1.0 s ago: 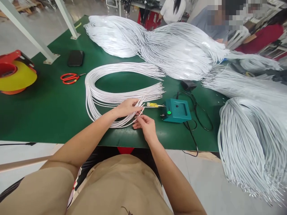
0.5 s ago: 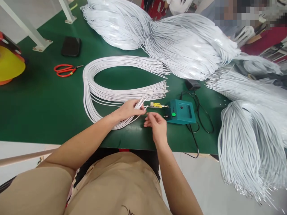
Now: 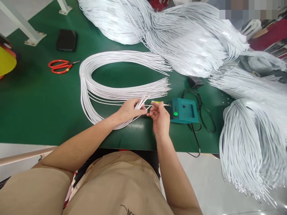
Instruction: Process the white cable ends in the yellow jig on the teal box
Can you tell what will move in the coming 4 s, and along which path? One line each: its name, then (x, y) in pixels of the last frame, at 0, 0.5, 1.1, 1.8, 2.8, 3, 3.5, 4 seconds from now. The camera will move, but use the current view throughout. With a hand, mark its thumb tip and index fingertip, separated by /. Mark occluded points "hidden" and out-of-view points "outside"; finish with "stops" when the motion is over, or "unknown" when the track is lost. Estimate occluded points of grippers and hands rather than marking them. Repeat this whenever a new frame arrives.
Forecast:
single white cable: (140, 116) (141, 116) (141, 116) (145, 118) (146, 113) (146, 113) (143, 114) (133, 125)
left hand: (147, 112)/(144, 109) (147, 112)/(143, 109) (148, 112)/(145, 109) (153, 110)/(154, 103) (149, 107)/(151, 101) (149, 106)/(150, 102) (150, 106)/(151, 99) (148, 106)/(148, 103)
right hand: (158, 102)/(151, 104) (150, 108)/(150, 111) (152, 103)/(149, 109) (155, 107)/(151, 111) (165, 105)/(161, 106) (171, 101)/(174, 95) (147, 115)/(144, 113) (135, 122)/(137, 122)

